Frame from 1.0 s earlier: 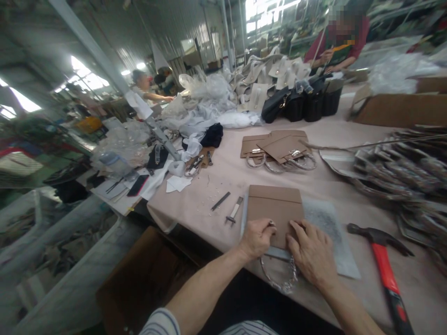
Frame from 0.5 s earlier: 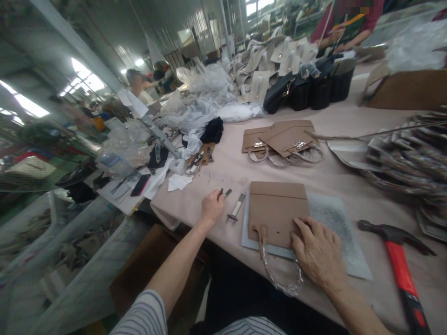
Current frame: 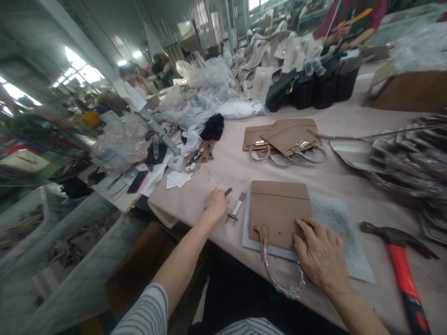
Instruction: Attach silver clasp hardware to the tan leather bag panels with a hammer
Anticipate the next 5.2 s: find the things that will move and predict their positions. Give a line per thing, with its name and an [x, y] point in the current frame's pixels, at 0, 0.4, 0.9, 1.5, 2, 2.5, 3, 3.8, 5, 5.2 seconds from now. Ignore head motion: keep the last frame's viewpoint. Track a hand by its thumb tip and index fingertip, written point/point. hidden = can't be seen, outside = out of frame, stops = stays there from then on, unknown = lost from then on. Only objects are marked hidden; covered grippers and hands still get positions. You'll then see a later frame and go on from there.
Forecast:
flat dark metal chisel: [228, 193] [228, 193] [225, 193] [224, 194] [235, 201] [259, 211] [269, 222] [269, 231] [272, 226] [271, 225]
left hand: [227, 200]/[224, 197] [224, 199]/[222, 197] [224, 199]/[222, 198] [228, 197]/[225, 200] [243, 204]/[237, 202] [269, 216]/[259, 203] [277, 228]/[273, 222] [278, 235]/[274, 231] [279, 231]/[277, 231] [280, 230]/[278, 231]

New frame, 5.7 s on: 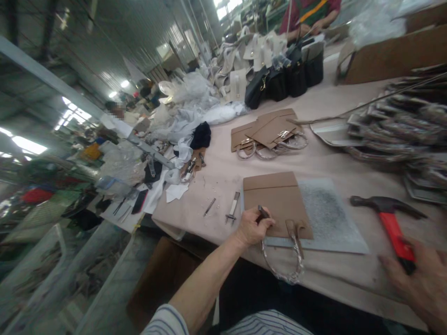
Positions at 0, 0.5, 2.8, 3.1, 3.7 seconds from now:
red-handled claw hammer: [392, 224] [390, 215] [335, 206] [305, 202] [306, 204]
flat dark metal chisel: [263, 213] [266, 210] [270, 215] [269, 215] [230, 200]
left hand: [274, 219]/[272, 221] [276, 218]/[272, 218] [278, 222]/[275, 219] [274, 222]/[275, 220] [235, 202]/[235, 200]

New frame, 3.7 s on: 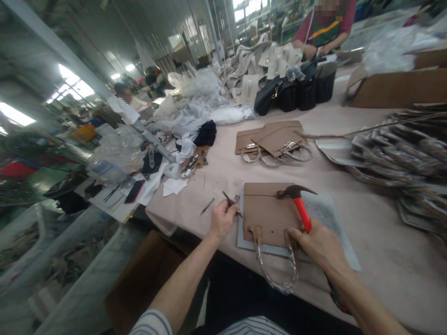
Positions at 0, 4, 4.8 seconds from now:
flat dark metal chisel: [231, 203] [221, 205] [221, 205]

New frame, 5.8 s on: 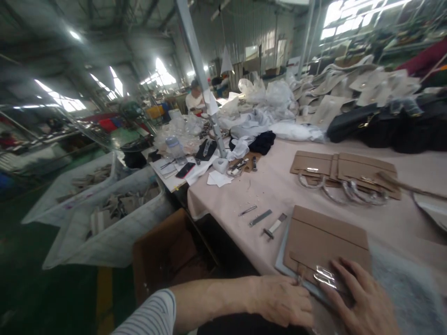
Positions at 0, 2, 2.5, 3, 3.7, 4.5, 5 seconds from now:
silver T-shaped punch tool: [275, 226] [275, 226] [275, 226] [276, 222] [280, 224] [280, 237] [283, 239]
left hand: [299, 316]/[298, 316] [238, 246]/[251, 233] [255, 224]/[255, 221] [276, 232]/[269, 228] [291, 241]/[286, 233] [291, 248]/[289, 245] [293, 249]/[292, 246]

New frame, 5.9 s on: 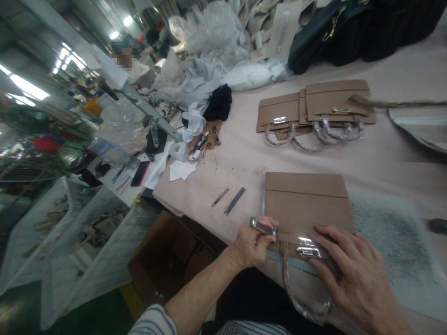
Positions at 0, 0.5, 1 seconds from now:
silver T-shaped punch tool: [263, 227] [262, 220] [269, 234]

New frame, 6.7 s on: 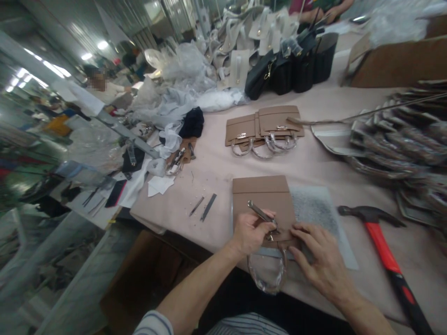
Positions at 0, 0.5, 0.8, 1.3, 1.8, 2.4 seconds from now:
silver T-shaped punch tool: [262, 215] [269, 219] [276, 221] [270, 216] stops
left hand: [274, 224]/[274, 219] [282, 230]/[282, 226] [286, 231]/[288, 228] [282, 226]/[283, 224] stops

